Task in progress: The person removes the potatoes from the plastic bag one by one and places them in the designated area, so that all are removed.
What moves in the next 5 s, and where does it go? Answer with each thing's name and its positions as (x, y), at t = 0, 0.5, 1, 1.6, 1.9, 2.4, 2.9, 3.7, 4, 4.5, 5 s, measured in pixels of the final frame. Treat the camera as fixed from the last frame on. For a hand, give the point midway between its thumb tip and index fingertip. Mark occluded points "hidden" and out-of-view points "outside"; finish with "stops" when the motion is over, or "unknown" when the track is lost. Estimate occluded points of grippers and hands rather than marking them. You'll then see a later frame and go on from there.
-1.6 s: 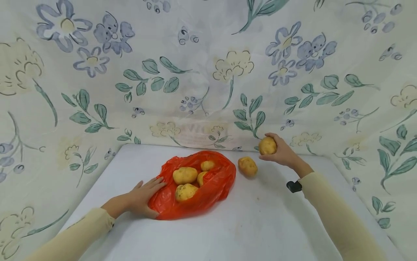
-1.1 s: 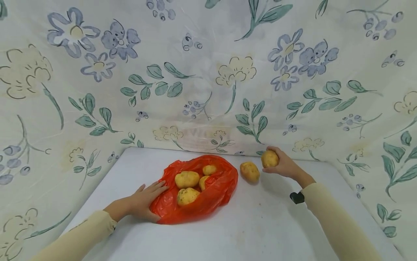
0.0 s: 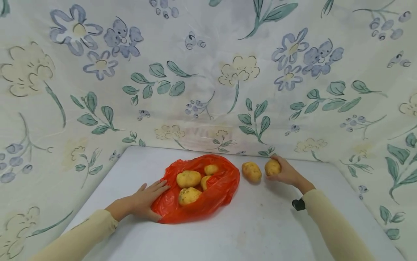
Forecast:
right hand: (256, 165) (256, 169) (255, 170) (255, 171) (256, 171) (257, 171) (258, 169) (268, 160) (272, 160) stops

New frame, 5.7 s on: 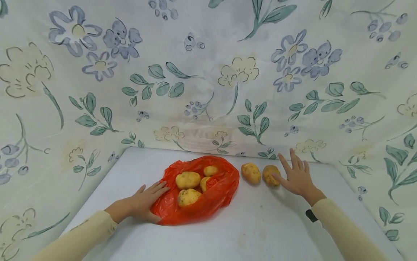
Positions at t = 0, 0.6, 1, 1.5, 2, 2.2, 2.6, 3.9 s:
right hand: (265, 164) (260, 165) (252, 163) (239, 163) (226, 164) (222, 164) (214, 164) (194, 176)

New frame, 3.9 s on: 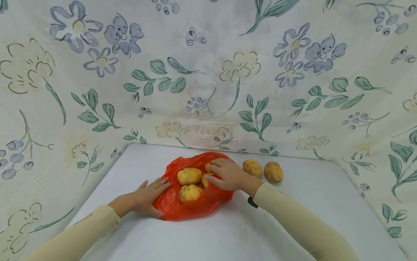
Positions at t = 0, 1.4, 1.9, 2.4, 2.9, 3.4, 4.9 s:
yellow potato: (210, 167) (214, 163) (214, 162) (213, 163) (213, 165) (213, 164) (219, 158)
right hand: (196, 172) (203, 162) (203, 162) (200, 162) (200, 163) (201, 163) (205, 156)

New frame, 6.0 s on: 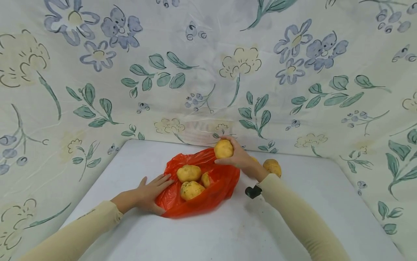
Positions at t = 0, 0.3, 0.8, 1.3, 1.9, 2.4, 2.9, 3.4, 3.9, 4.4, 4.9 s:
yellow potato: (223, 149) (229, 148) (239, 146) (252, 148) (266, 151) (278, 152) (285, 155) (290, 158) (292, 163) (291, 165) (294, 167)
right hand: (208, 148) (212, 146) (223, 144) (235, 145) (249, 147) (260, 149) (269, 152) (273, 154) (275, 158) (275, 162) (278, 164)

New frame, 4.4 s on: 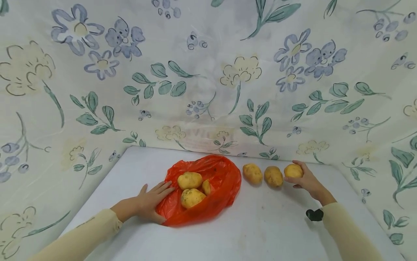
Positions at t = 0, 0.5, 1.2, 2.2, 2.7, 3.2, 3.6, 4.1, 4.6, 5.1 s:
right hand: (276, 168) (280, 170) (282, 174) (277, 176) stops

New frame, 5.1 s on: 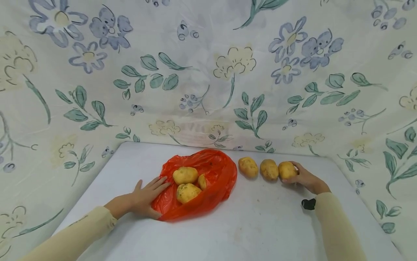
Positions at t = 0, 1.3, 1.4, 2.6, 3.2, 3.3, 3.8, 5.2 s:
right hand: (274, 171) (278, 169) (282, 165) (294, 158) (272, 157) (267, 157) (251, 154) (198, 158)

